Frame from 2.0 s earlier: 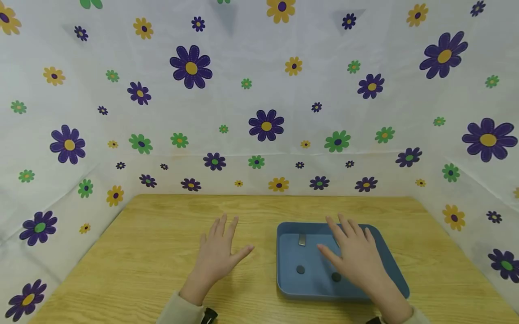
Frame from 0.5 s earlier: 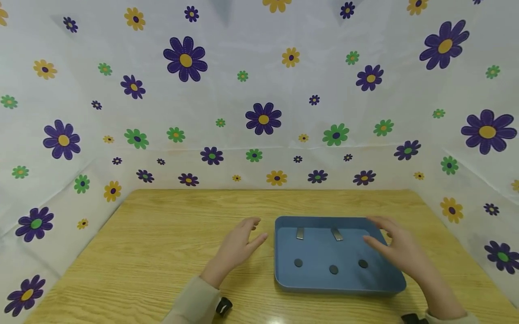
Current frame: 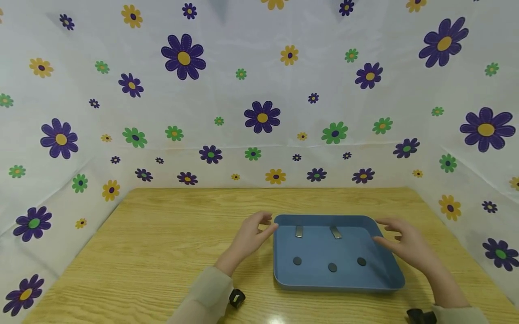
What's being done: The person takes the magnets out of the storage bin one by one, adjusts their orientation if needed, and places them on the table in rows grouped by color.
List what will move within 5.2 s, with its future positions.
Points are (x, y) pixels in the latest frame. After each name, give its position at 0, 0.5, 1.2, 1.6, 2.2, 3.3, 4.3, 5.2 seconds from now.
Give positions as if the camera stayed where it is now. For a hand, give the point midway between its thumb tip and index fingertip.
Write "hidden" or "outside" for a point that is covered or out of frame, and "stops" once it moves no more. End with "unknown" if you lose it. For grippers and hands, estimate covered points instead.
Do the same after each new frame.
left hand: (277, 217) (289, 218) (299, 220) (301, 221) (302, 225) (303, 236) stops
right hand: (371, 226) (374, 235) (376, 240) stops

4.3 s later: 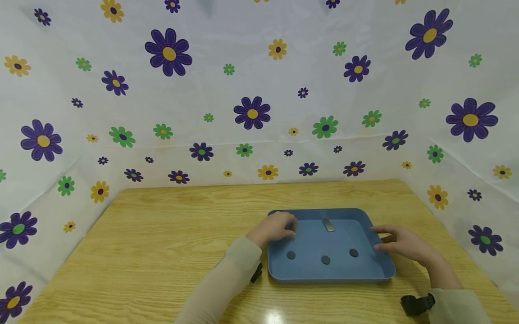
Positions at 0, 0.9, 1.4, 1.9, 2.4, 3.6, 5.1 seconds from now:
rectangular silver magnet: (292, 227) (292, 229) (294, 231) (295, 231) (297, 223) (283, 215) (255, 219)
left hand: (297, 229) (296, 232) (298, 231) (298, 227) (300, 221) (286, 213) (258, 217)

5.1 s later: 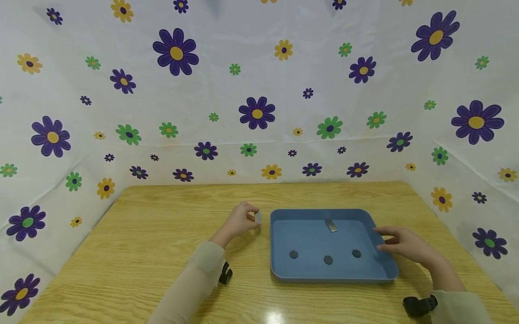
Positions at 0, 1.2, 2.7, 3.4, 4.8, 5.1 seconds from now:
left hand: (261, 216) (259, 224) (265, 209) (282, 204) (315, 197) (321, 197)

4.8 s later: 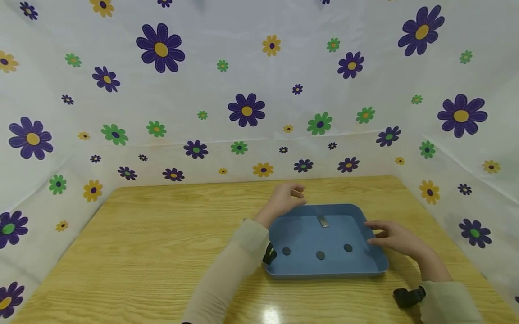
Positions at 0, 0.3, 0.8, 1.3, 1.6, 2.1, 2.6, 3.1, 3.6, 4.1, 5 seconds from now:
left hand: (306, 194) (312, 193) (315, 195) (317, 203) (321, 208) (324, 218) (327, 226) (326, 229) (323, 228) (320, 224) (321, 223)

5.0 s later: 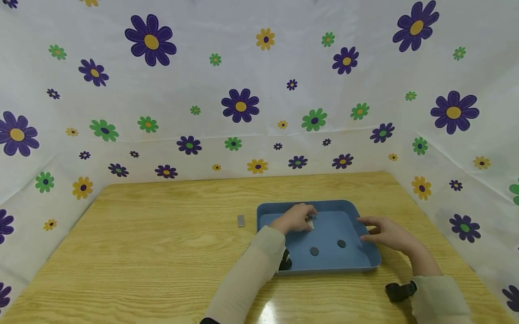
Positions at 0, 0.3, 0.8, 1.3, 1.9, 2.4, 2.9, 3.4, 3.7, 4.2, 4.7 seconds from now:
rectangular silver magnet: (311, 223) (311, 223) (312, 223) (314, 213) (315, 199) (301, 197) (270, 206) (238, 212) (224, 215) (210, 219) (210, 222)
left hand: (315, 220) (315, 221) (316, 221) (317, 211) (317, 197) (304, 195) (274, 205) (243, 210) (231, 212) (217, 216) (216, 221)

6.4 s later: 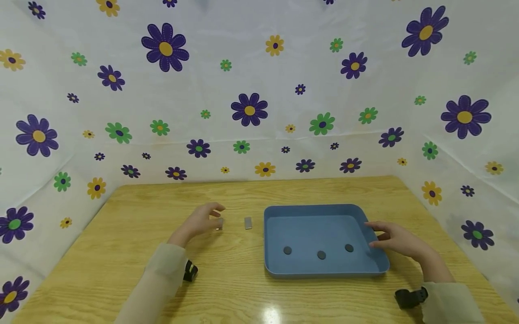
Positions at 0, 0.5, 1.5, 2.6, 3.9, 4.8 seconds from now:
left hand: (228, 214) (250, 212) (288, 230) (289, 245) (288, 247) (291, 241)

